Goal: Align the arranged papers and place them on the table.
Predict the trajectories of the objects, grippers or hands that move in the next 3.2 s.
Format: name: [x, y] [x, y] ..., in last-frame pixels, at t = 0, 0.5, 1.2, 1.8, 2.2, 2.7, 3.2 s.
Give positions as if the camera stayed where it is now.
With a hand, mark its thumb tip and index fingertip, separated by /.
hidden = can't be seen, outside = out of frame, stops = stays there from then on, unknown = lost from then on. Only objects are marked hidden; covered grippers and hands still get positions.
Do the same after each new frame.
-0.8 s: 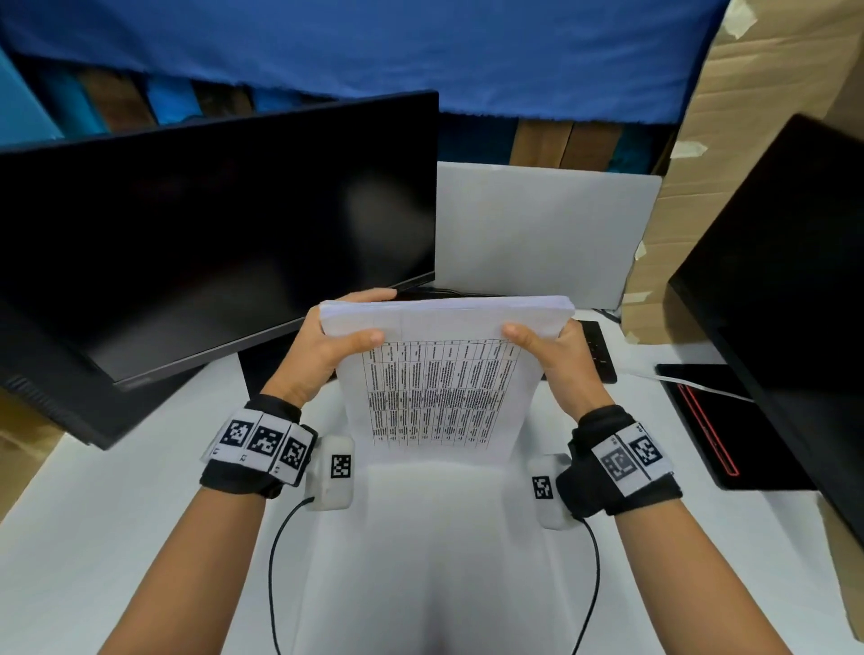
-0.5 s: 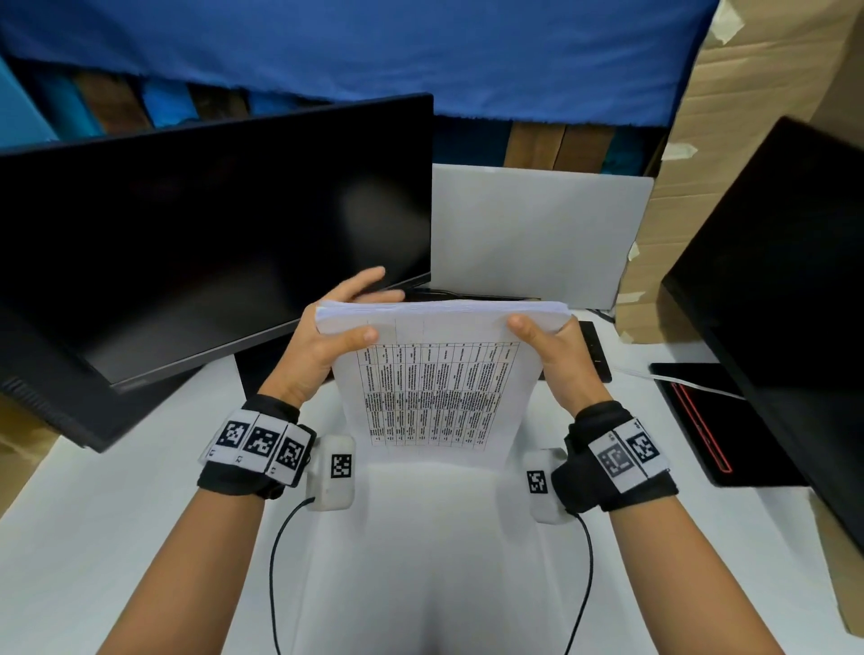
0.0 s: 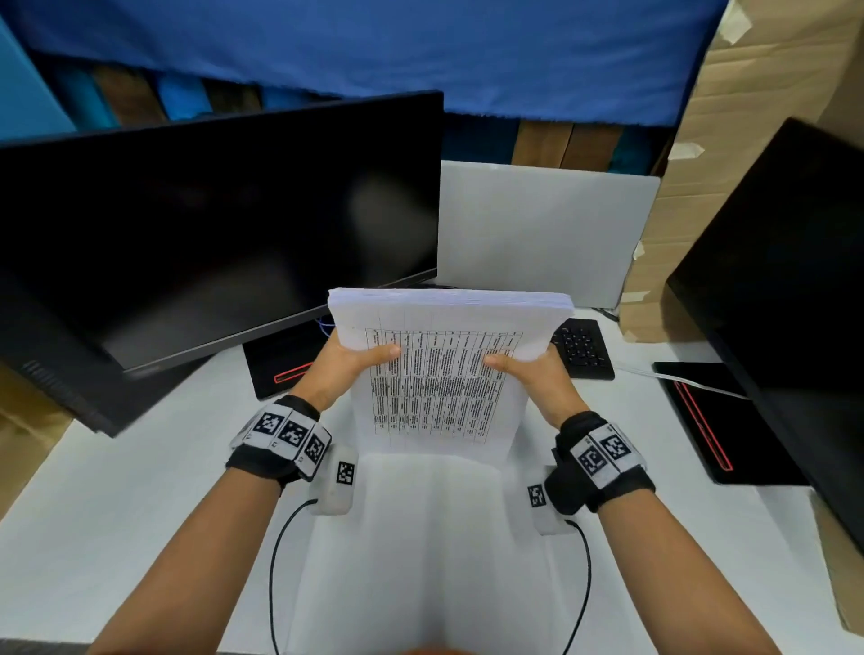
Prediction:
stack of printed white papers: [441, 378] [436, 380] [441, 384] [469, 450] [464, 465] stops
left hand: [410, 348]/[402, 321] [401, 376]/[397, 337] [412, 400]/[398, 368] [415, 442]/[419, 427] [416, 460]/[412, 448] [417, 462]/[405, 435] [425, 460]/[400, 437]
right hand: [480, 359]/[492, 330] [479, 375]/[484, 351] [468, 400]/[480, 379] [515, 441]/[519, 432] [515, 456]/[535, 447] [507, 458]/[531, 448] [502, 456]/[532, 447]

